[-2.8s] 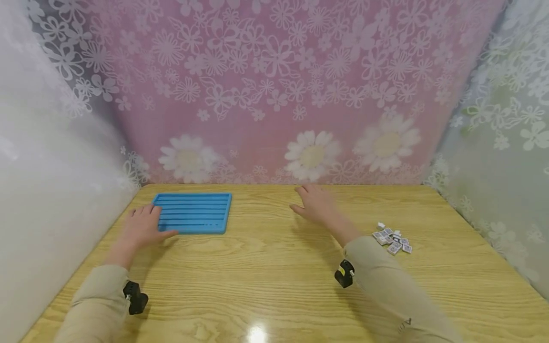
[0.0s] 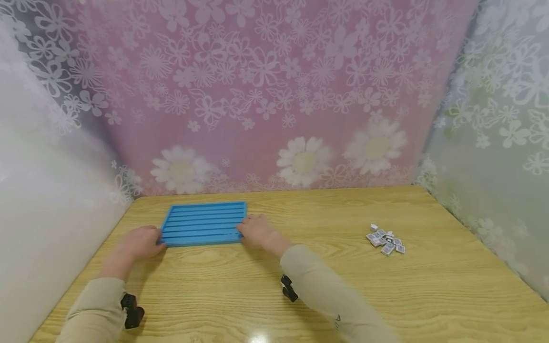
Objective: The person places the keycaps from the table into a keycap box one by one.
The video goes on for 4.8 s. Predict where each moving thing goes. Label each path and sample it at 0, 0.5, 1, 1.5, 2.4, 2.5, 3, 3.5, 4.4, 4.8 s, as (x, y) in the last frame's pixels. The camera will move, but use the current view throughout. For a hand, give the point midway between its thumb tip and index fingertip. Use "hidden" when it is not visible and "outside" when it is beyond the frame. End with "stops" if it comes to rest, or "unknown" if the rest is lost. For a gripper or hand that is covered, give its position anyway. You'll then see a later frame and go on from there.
blue ridged keycap tray: (204, 224) (224, 222) (242, 223) (258, 226) (285, 237) (289, 238) (299, 247) (298, 252) (299, 258) (299, 258)
left hand: (168, 245) (189, 243) (207, 243) (223, 245) (249, 258) (252, 262) (261, 273) (260, 280) (257, 257) (253, 261)
right hand: (245, 235) (267, 235) (286, 237) (305, 241) (337, 254) (341, 256) (354, 269) (355, 275) (361, 262) (367, 249)

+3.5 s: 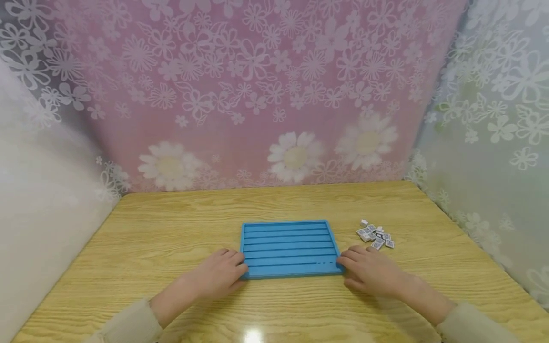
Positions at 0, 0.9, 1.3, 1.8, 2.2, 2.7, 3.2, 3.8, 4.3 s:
left hand: (250, 278) (246, 254) (242, 259) (245, 260) stops
right hand: (345, 271) (350, 258) (357, 245) (377, 226) (388, 224) (393, 229) (394, 236) stops

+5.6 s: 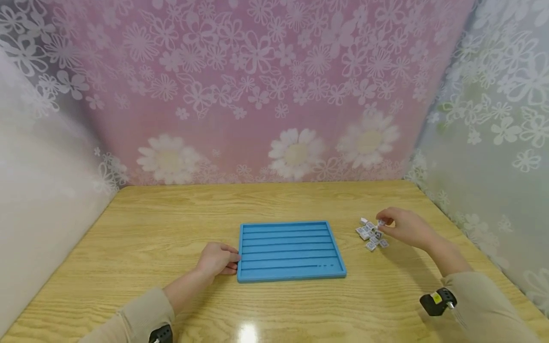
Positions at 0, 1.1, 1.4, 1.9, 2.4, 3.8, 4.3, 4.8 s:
white keycap: (380, 224) (330, 224) (322, 225) (308, 225) (293, 225) (258, 219) (254, 219) (251, 219)
right hand: (382, 223) (333, 225) (325, 226) (309, 226) (294, 227) (261, 220) (257, 219) (254, 220)

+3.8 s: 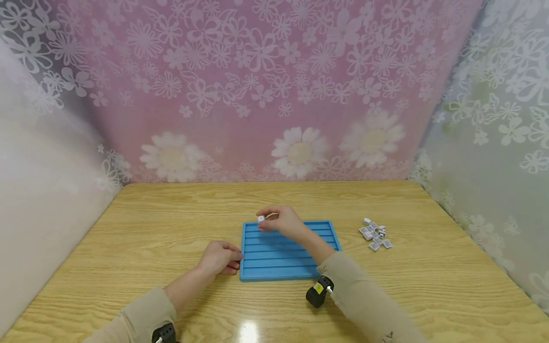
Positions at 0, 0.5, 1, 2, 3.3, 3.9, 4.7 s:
white keycap: (261, 218) (256, 218) (253, 218) (250, 226) stops
right hand: (264, 219) (260, 218) (257, 219) (255, 227) (254, 227) (262, 219) (338, 208)

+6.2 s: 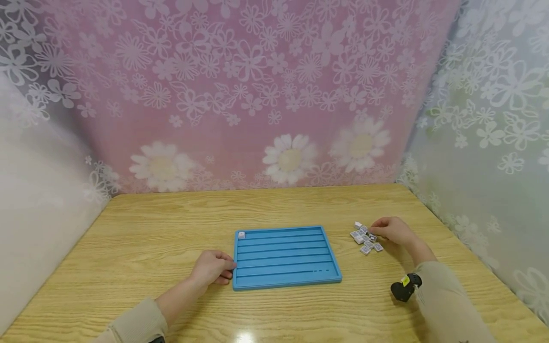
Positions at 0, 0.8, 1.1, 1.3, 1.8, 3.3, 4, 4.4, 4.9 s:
white keycap: (372, 232) (373, 228) (370, 222) (365, 219) (343, 219) (279, 222) (258, 227) (254, 228) (252, 231)
right hand: (374, 230) (376, 230) (373, 222) (367, 218) (346, 219) (284, 223) (264, 228) (259, 228) (256, 232)

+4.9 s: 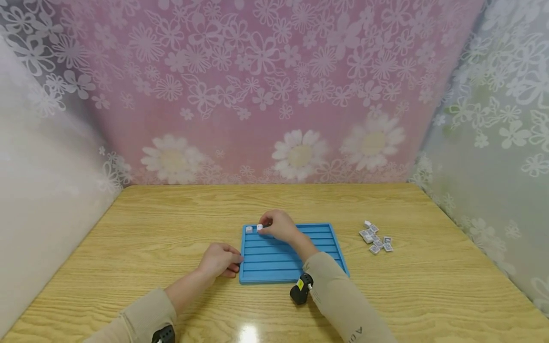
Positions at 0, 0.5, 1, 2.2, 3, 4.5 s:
right hand: (264, 228) (264, 229) (264, 229) (263, 229) (263, 227) (374, 216)

